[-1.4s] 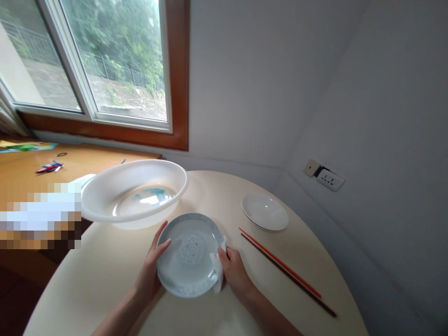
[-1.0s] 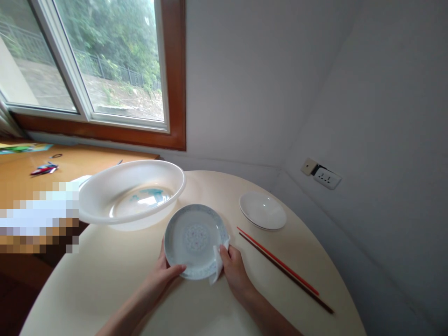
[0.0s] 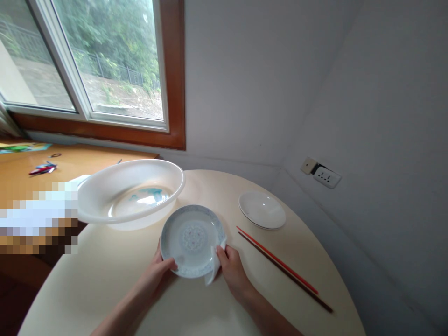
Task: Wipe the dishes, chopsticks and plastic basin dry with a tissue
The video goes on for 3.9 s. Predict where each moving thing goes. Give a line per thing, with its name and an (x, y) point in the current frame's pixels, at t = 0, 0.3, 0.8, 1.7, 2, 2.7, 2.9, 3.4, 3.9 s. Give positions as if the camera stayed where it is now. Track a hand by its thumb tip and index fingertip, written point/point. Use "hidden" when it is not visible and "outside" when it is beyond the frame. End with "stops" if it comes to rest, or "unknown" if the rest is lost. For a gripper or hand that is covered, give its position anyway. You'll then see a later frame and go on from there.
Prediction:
white tissue: (214, 263) (214, 263) (214, 263) (214, 264) (216, 262) (211, 265) (213, 266) (210, 266) (205, 272)
left hand: (180, 264)/(175, 230) (180, 264)/(175, 230) (180, 264)/(175, 230) (179, 263)/(175, 231) (182, 255)/(173, 228) (181, 267)/(181, 252) (176, 268)/(179, 255) (182, 255)/(179, 234) (174, 262)/(176, 243)

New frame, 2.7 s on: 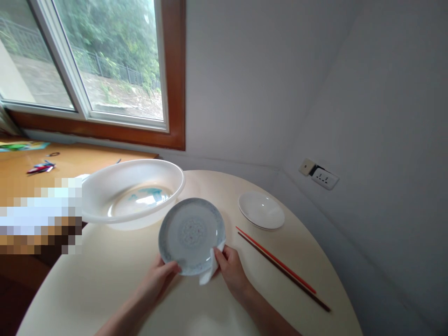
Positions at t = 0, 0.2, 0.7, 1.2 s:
white tissue: (211, 264) (213, 265) (210, 266) (205, 271)
left hand: (181, 266)/(181, 252) (177, 267)/(180, 254) (183, 254)/(180, 233) (175, 262)/(176, 243)

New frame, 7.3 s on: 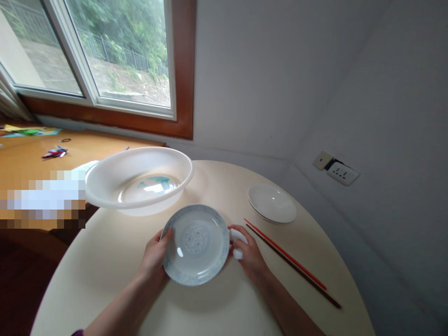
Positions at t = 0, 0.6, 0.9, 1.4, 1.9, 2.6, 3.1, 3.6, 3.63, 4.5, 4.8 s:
blue-grey patterned plate: (195, 245) (196, 245) (200, 243) (208, 228) (208, 226) (211, 206) stops
white tissue: (237, 243) (234, 248) (238, 244) (243, 241) (240, 247) (239, 253) (237, 257) (239, 260) (239, 260) (226, 255) (219, 256)
left hand: (176, 230)/(178, 228) (177, 230)/(179, 227) (180, 232)/(183, 228) (193, 237)/(191, 224) (191, 244)/(191, 226) (206, 220)/(201, 211) (208, 221)/(202, 209) (213, 224)/(200, 215) (212, 225)/(199, 216) (230, 247)/(224, 249) (220, 242)/(215, 243)
right hand: (233, 246)/(229, 231) (220, 245)/(228, 248) (226, 241)/(232, 242) (230, 236)/(239, 239) (231, 233)/(236, 240) (242, 234)/(231, 235) (242, 238)/(228, 236) (245, 241)/(230, 239) (246, 240)/(231, 238) (236, 235)/(227, 232) (227, 249)/(225, 236)

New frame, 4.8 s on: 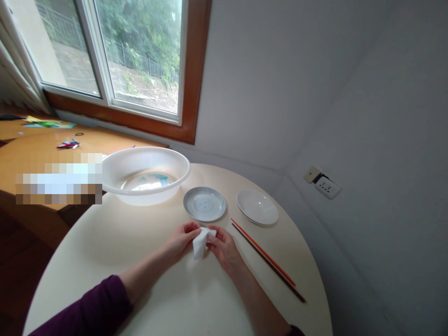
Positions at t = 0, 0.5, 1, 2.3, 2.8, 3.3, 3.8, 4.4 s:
white tissue: (202, 242) (207, 241) (202, 246) (246, 207) (246, 205) (249, 201) (255, 199) (309, 197)
white ceramic bowl: (257, 206) (257, 206) (257, 206) (257, 206) (256, 205) (255, 203) (253, 202) (273, 191)
left hand: (204, 229)/(200, 232) (200, 227)/(198, 226) (202, 234)/(202, 224) (199, 229)/(198, 222) (195, 227)/(195, 223) (196, 228)/(193, 222) (194, 225)/(184, 225) (196, 228)/(185, 226)
right hand: (209, 236)/(210, 227) (213, 234)/(217, 221) (203, 242)/(201, 234) (240, 209)/(243, 214) (242, 210)/(244, 214) (248, 203)/(253, 211) (251, 194)/(256, 204) (299, 187)/(290, 198)

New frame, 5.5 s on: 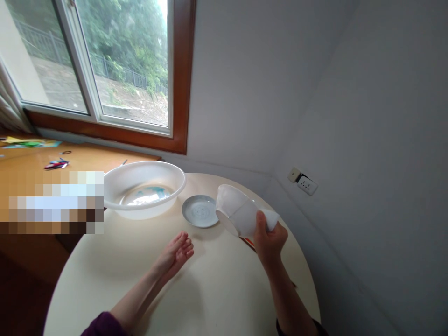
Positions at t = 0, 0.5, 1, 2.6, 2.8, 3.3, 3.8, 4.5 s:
white tissue: (270, 219) (228, 241) (177, 258) (206, 250) (196, 258) (203, 241) (229, 223) (194, 228)
white ceramic bowl: (239, 212) (209, 224) (192, 237) (194, 230) (192, 234) (198, 263) (192, 239) (184, 238)
left hand: (188, 234)/(185, 240) (171, 229)/(196, 224) (172, 226)/(188, 229) (180, 229)/(185, 224) (179, 229)/(181, 223) (186, 232)/(195, 232) (177, 227)/(185, 224) (188, 235)/(190, 235)
right hand: (257, 212)/(255, 227) (217, 238)/(217, 240) (179, 270)/(173, 254) (207, 245)/(204, 253) (203, 255)/(194, 257) (214, 244)/(201, 242) (233, 225)/(227, 223) (191, 249)/(197, 219)

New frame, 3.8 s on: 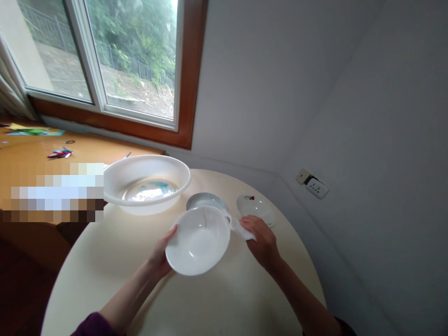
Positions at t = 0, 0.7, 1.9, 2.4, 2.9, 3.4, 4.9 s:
white tissue: (239, 228) (203, 233) hidden (212, 236) (210, 232) (207, 227) (221, 258)
white ceramic bowl: (198, 241) (190, 240) (185, 250) (187, 246) (187, 248) (186, 250) (211, 221)
left hand: (182, 227)/(190, 224) (193, 236)/(196, 237) (187, 228)/(182, 225) (182, 226)/(178, 226) (184, 226)/(179, 227) (189, 232)/(188, 229) (204, 233)/(194, 216)
right hand: (243, 230)/(237, 228) (199, 256)/(207, 224) (195, 241)/(175, 245) (212, 243)/(205, 234) (210, 228)/(194, 236) (209, 248)/(211, 221) (219, 231)/(215, 229)

